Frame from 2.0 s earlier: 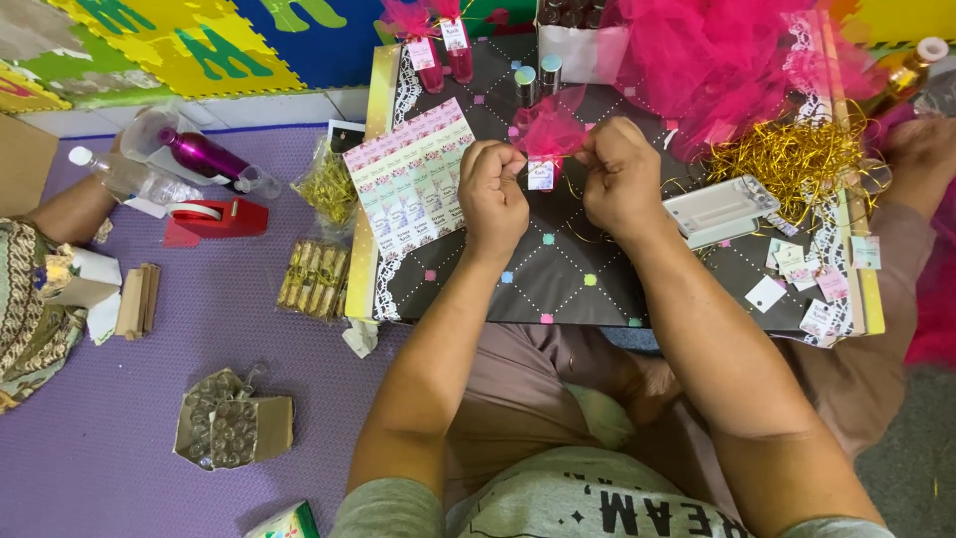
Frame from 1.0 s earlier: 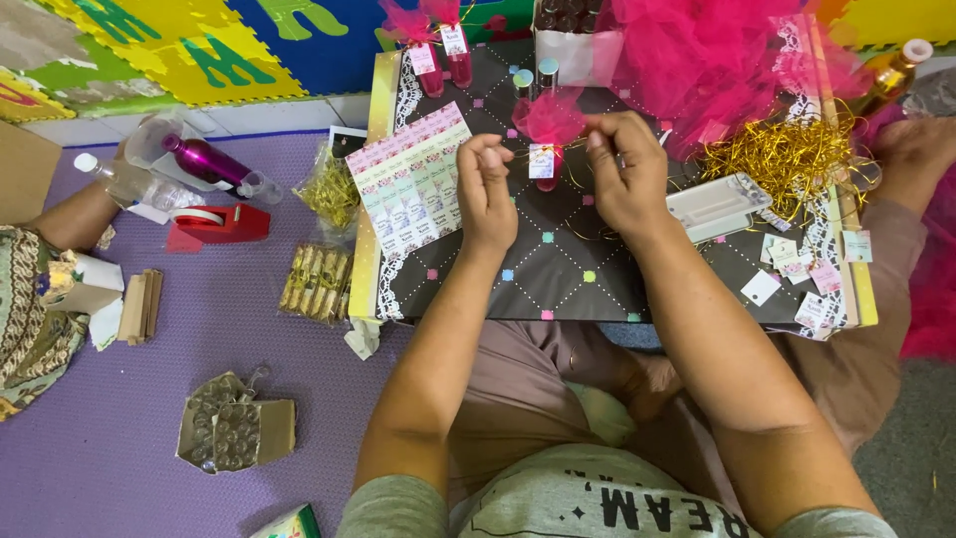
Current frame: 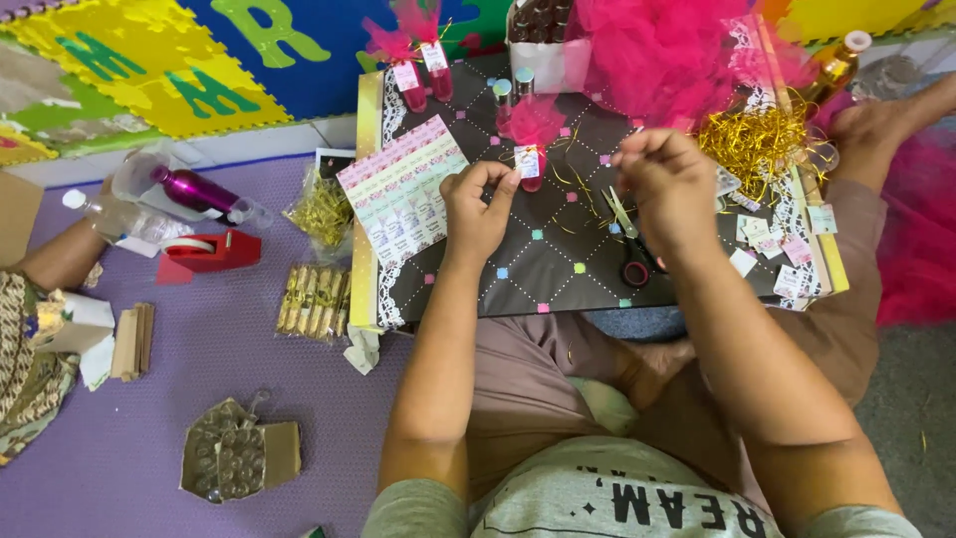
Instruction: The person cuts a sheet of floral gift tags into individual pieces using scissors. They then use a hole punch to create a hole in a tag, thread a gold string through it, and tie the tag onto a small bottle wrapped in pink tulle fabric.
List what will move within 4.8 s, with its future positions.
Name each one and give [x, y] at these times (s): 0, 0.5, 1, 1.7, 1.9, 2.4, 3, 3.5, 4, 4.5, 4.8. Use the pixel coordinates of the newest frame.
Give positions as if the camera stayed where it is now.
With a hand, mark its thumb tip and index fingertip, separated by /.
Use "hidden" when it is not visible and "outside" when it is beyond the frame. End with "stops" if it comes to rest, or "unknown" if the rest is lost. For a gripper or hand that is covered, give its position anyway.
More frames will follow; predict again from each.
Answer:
small bottle wrapped in pink tulle with tag and gold string: [530, 145] [530, 145] [530, 145] [530, 145] [530, 145] [530, 142] [531, 143] [516, 133] [505, 128] [529, 144] [615, 123]
black-handled scissors: [630, 241] [630, 241] [630, 241] [630, 241] [630, 241] [658, 236] [669, 262] [657, 280] [652, 274] [648, 208] [655, 193]
left hand: [523, 174]/[516, 180] [526, 185]/[527, 201] [539, 196]/[539, 210] [538, 220]/[535, 219] [525, 210]/[511, 191] [549, 194]/[517, 171] [552, 185]/[524, 163] [535, 165]/[509, 149] [534, 164]/[507, 146] [549, 189]/[542, 164] [603, 185]/[607, 155]
right hand: [628, 157]/[633, 144] [568, 184]/[568, 170] [551, 197]/[551, 180] [584, 198]/[599, 150] [648, 170]/[668, 126] [640, 273]/[657, 258] [648, 294]/[668, 267] [651, 303]/[649, 265] [660, 295]/[655, 266] [632, 244]/[648, 225] [615, 231]/[636, 217]

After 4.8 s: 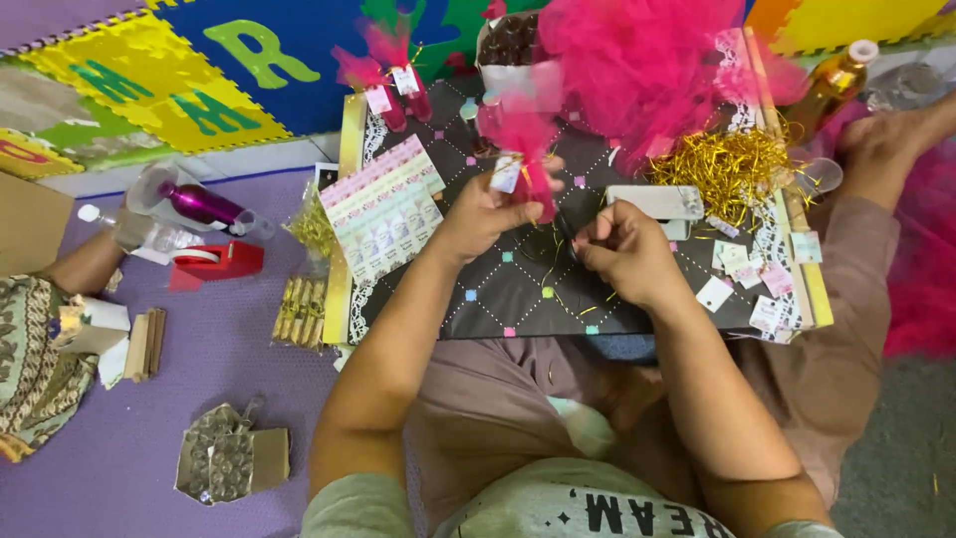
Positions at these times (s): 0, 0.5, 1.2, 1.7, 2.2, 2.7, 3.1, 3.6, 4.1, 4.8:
small bottle wrapped in pink tulle with tag and gold string: [529, 158] [532, 136] [451, 117] [492, 138] [493, 137] [485, 135] [499, 137] [515, 139] [524, 137] [503, 127]
black-handled scissors: [565, 232] [566, 228] [571, 234] [564, 228] [563, 226] [568, 227] [550, 252] stops
left hand: [544, 212]/[548, 181] [548, 201]/[556, 181] [503, 157]/[487, 139] [532, 176]/[513, 151] [526, 171]/[512, 150] [526, 172]/[506, 147] [539, 179]/[515, 152] [541, 181]/[529, 152] [540, 181]/[530, 151] [532, 172]/[520, 152]
right hand: [578, 252]/[599, 238] [582, 249]/[591, 236] [570, 288]/[586, 227] [571, 277]/[574, 240] [567, 273]/[574, 237] [569, 269]/[578, 239] [560, 298]/[561, 253] [553, 293]/[555, 253] stops

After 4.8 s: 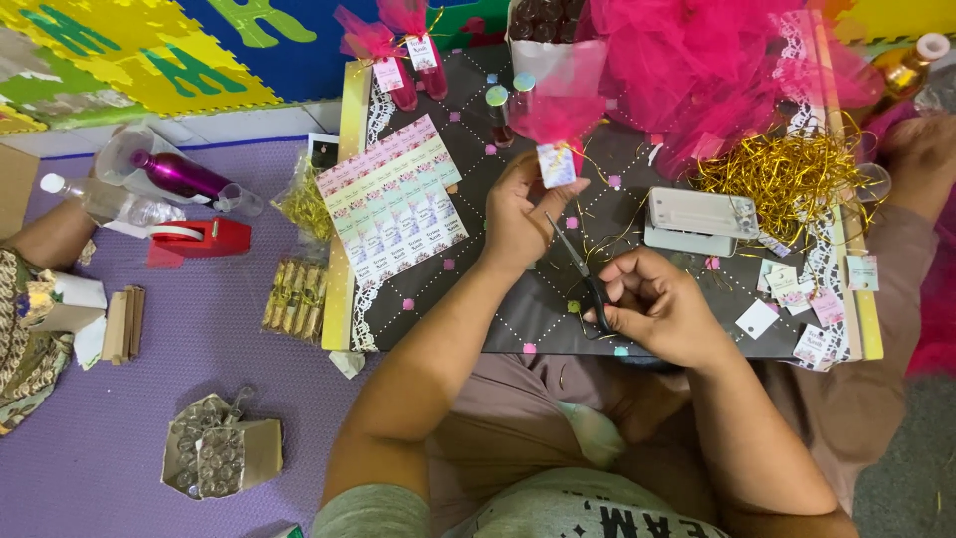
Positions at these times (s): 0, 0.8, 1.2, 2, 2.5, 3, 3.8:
small bottle wrapped in pink tulle with tag and gold string: [559, 139] [515, 119] [513, 124] [541, 144] [539, 144] [581, 171] [620, 202]
black-handled scissors: [587, 276] [584, 251] [579, 265] [576, 265] [595, 259] stops
left hand: [579, 184]/[566, 159] [548, 158]/[529, 145] [551, 166]/[531, 149] [559, 191]/[559, 149] [571, 187]/[538, 154] [597, 222]/[580, 171] [627, 257]/[637, 211]
right hand: [598, 317]/[601, 277] [601, 283]/[612, 257] [599, 292]/[606, 263] [612, 275]/[608, 263] [610, 280]/[610, 272] [631, 274]/[639, 249] [648, 271]/[677, 220]

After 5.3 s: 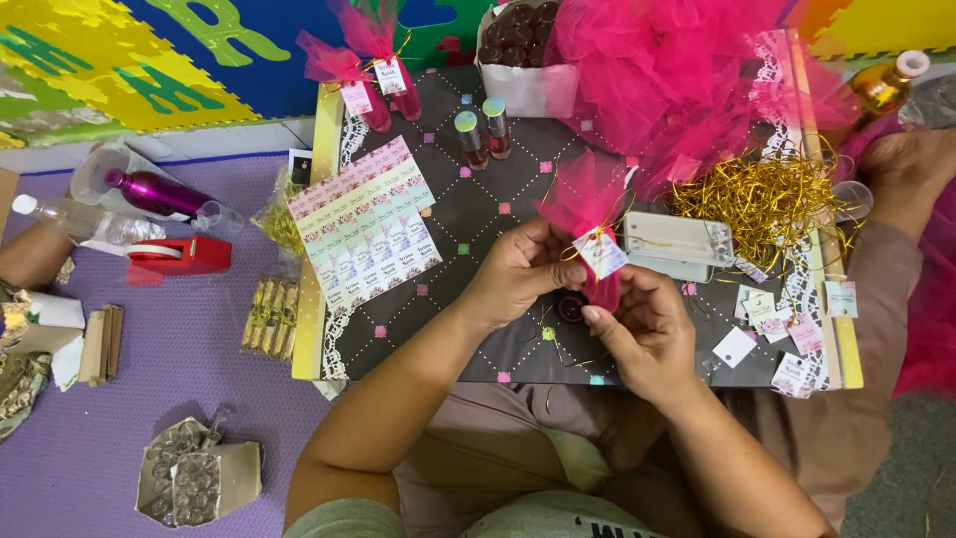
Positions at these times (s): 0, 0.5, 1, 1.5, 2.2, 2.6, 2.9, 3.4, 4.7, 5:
small bottle wrapped in pink tulle with tag and gold string: [595, 239] [594, 255] [599, 277] [598, 268] [358, 162] [390, 105] [408, 93] [425, 78] [429, 68] [429, 67]
left hand: [584, 270]/[579, 243] [588, 289]/[590, 243] [594, 311]/[594, 273] [596, 316]/[593, 266] [418, 176]/[375, 170] [435, 145]/[402, 125] [440, 133]/[413, 108] [450, 119]/[430, 98] [454, 113]/[437, 118] [451, 115]/[429, 105]
right hand: [592, 313]/[617, 272] [581, 314]/[608, 275] [595, 314]/[620, 287] [574, 308]/[605, 278] [564, 314]/[582, 282] [567, 317]/[583, 287] [566, 319]/[579, 291] [560, 322]/[569, 299] stops

